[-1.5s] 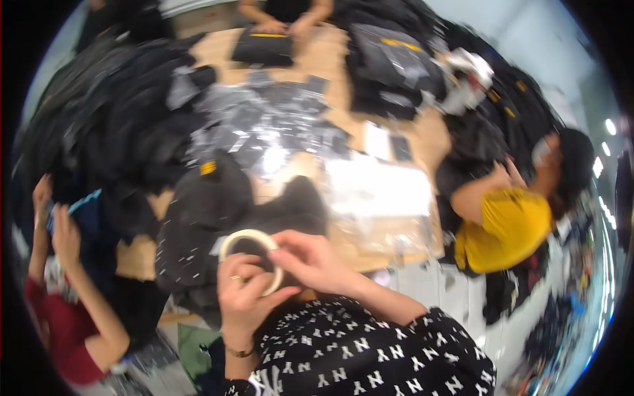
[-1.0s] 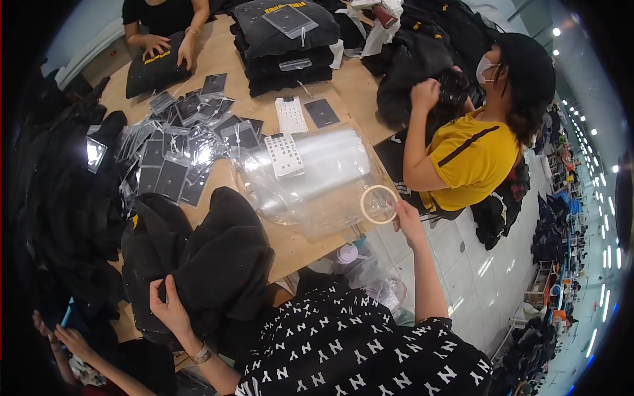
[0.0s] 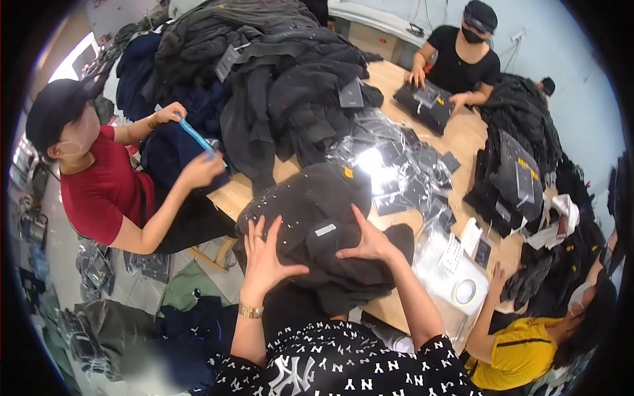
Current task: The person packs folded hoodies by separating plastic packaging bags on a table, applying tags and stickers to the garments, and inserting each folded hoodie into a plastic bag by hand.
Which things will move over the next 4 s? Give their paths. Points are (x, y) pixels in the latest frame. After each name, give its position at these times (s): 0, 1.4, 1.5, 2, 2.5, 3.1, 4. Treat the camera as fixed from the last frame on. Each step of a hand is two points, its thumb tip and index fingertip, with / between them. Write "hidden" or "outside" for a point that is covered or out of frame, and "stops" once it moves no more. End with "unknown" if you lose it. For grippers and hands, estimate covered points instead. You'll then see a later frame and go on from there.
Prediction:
crumpled dark speckled hoodie: (315, 233) (235, 280) (204, 317) (255, 369) (254, 327) (217, 348) (189, 361)
left hand: (306, 272)/(278, 218) (246, 274)/(198, 248) (219, 297)/(176, 273) (257, 380)/(234, 364) (266, 369)/(252, 352) unknown
right hand: (339, 255)/(354, 206) (365, 301)/(363, 222) (349, 289)/(344, 227) (290, 284)/(281, 267) (298, 281)/(290, 279) (256, 319)/(251, 326) (302, 294)/(293, 298)

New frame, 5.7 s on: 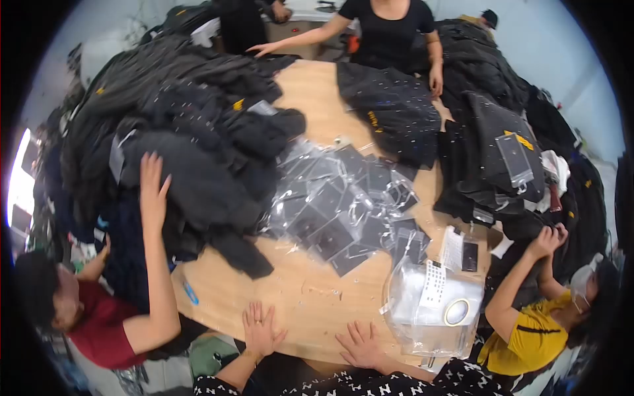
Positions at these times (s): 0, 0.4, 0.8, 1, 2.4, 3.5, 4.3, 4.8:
roll of masking tape: (456, 312) (456, 312) (456, 312) (456, 312) (456, 312) (413, 228) (380, 249) (380, 249)
loose dark grey hoodie with tag: (193, 178) (193, 178) (193, 178) (193, 178) (193, 178) (193, 178) (165, 168) (197, 157)
left hand: (287, 332)/(272, 307) (286, 336)/(281, 313) (286, 337)/(281, 314) (286, 336)/(282, 316) (282, 332)/(279, 312) (284, 335)/(278, 315) (278, 329)/(269, 313) (221, 290)/(215, 280)
right hand: (342, 353)/(338, 335) (343, 352)/(340, 334) (342, 352)/(341, 334) (343, 353)/(341, 336) (348, 349)/(349, 337) (385, 234)/(396, 221) (206, 206)/(205, 186) (256, 174)/(258, 164)

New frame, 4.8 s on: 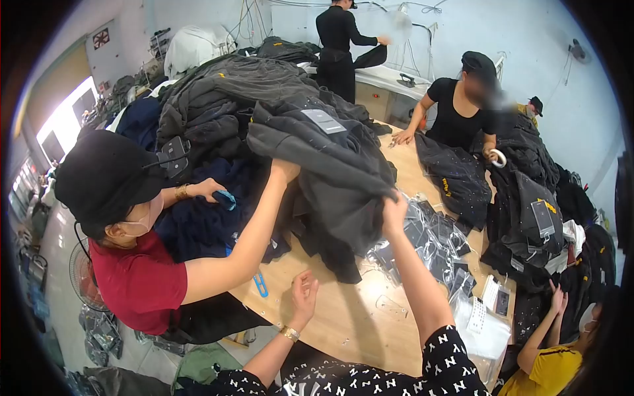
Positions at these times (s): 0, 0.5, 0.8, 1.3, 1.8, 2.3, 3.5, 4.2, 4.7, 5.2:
loose dark grey hoodie with tag: (325, 168) (306, 182) (319, 187) stops
white sticker sheet: (477, 315) (477, 315) (477, 315) (477, 315) (477, 315) (477, 315) (507, 296) (491, 290) stops
pack of clear plastic bags: (482, 335) (482, 335) (482, 335) (482, 335) (482, 335) (482, 335) (484, 331) (484, 337) (462, 346) (482, 336)
clear plastic bag: hidden hidden hidden hidden hidden hidden hidden (467, 313) (468, 314) (412, 293)
left hand: (315, 282)/(309, 273) (324, 274)/(323, 266) (320, 242)/(314, 231) (336, 259)/(327, 249) (342, 276)/(335, 264) (296, 316)/(286, 306) (452, 332)/(468, 318) (471, 318)/(474, 315) (476, 293)/(472, 298) (391, 338)/(388, 339)
right hand: (383, 193)/(384, 187) (365, 239)/(374, 220) (387, 276)/(398, 258) (453, 342)/(482, 331) (475, 328)/(486, 324) (498, 306)/(511, 302) (513, 298)/(517, 291) (480, 318)/(493, 310) (479, 318)/(486, 310) (456, 322)/(462, 311)

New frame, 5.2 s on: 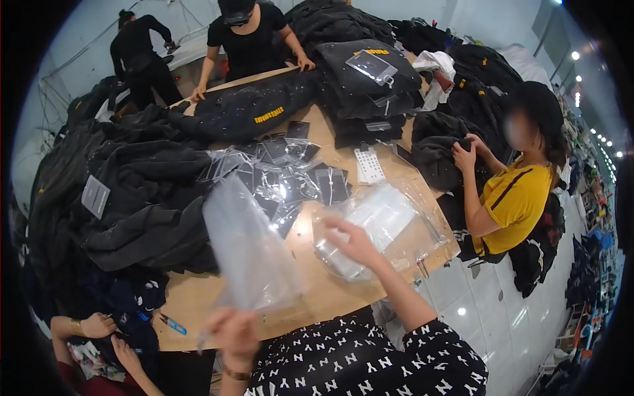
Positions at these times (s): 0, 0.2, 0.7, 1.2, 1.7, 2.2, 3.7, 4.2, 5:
white sticker sheet: (369, 166) (369, 166) (369, 166) (369, 166) (369, 166) (350, 164) (326, 187) stops
pack of clear plastic bags: (376, 228) (374, 230) (378, 228) (389, 237) (389, 246) (377, 246) (377, 246) (377, 246) (380, 257)
clear plastic bag: (248, 247) (259, 276) (264, 279) stops
stack of folded black hoodies: (367, 107) (367, 107) (367, 107) (367, 107) (367, 107) (367, 107) (368, 107) (393, 137) (390, 156)
folded black hoodie with yellow logo: (369, 67) (369, 67) (369, 67) (369, 67) (369, 67) (369, 67) (369, 67) (391, 96) (407, 114)
left hand: (245, 313)/(241, 317) (297, 302)/(288, 303) (342, 254)/(327, 231) (332, 228)/(334, 219) (334, 257)/(340, 243) (306, 261)/(306, 253) (299, 265)/(298, 258) unknown
right hand: (328, 236)/(330, 219) (342, 234)/(347, 220) (433, 224)/(441, 222) (453, 223)/(453, 228) (438, 222)/(446, 211) (342, 172)/(354, 154) (377, 142)/(378, 145) (397, 179)/(396, 183) (451, 248)/(457, 244)

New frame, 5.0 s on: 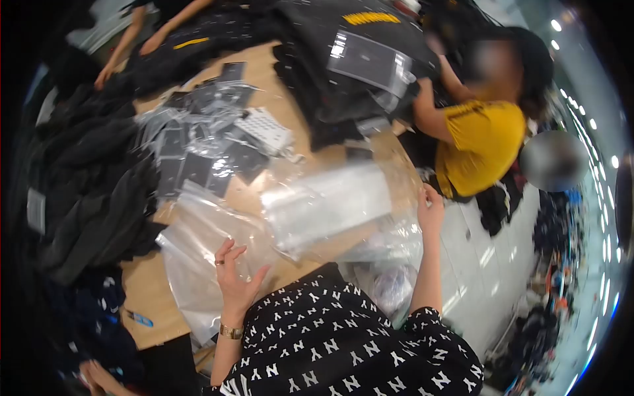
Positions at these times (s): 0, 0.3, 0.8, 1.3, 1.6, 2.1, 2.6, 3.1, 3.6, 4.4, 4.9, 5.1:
pack of clear plastic bags: (335, 205) (342, 204) (353, 190) (350, 201) stops
clear plastic bag: (210, 252) (210, 252) (210, 252) (221, 250) (223, 256) (204, 253) (215, 261) (148, 267) (120, 319) (175, 278) (174, 278) (172, 269)
left hand: (265, 267)/(246, 249) (308, 246)/(306, 200) (335, 240)/(332, 206) (282, 245)/(269, 225) (178, 297)/(168, 295) (161, 306)/(156, 309) (253, 238)/(247, 228) (167, 283)/(154, 265) (140, 330)/(96, 311) (199, 217)/(200, 228) (215, 233)/(212, 231) (208, 264)/(183, 260)
right hand: (418, 191)/(424, 186) (409, 225)/(408, 226) (415, 193)/(417, 191) (359, 206)/(364, 191) (255, 224)/(256, 211) (239, 213)/(247, 208) (251, 214)/(252, 220) (204, 260)/(198, 235) (138, 283)/(130, 276) (231, 260)/(238, 261) (240, 237)/(254, 234) (239, 241)/(250, 235)

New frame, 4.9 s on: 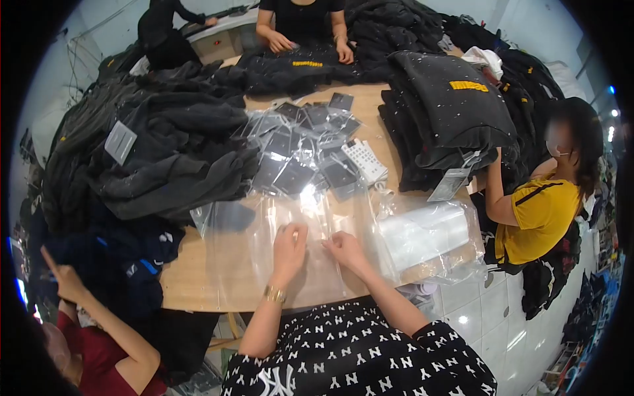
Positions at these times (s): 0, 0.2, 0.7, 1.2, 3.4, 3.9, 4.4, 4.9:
folded black hoodie with yellow logo: (456, 102) (456, 102) (456, 102) (472, 94) (230, 279) stops
left hand: (305, 230)/(300, 229) (282, 257)/(260, 245) (402, 106)/(401, 117) (461, 72)/(464, 78) outside outside outside/(297, 387) outside/(258, 383)
right hand: (321, 243)/(332, 246) (318, 247)/(328, 245) (452, 215)/(458, 196) (474, 227)/(486, 211) (327, 268)/(322, 242) (326, 268)/(320, 240) stops

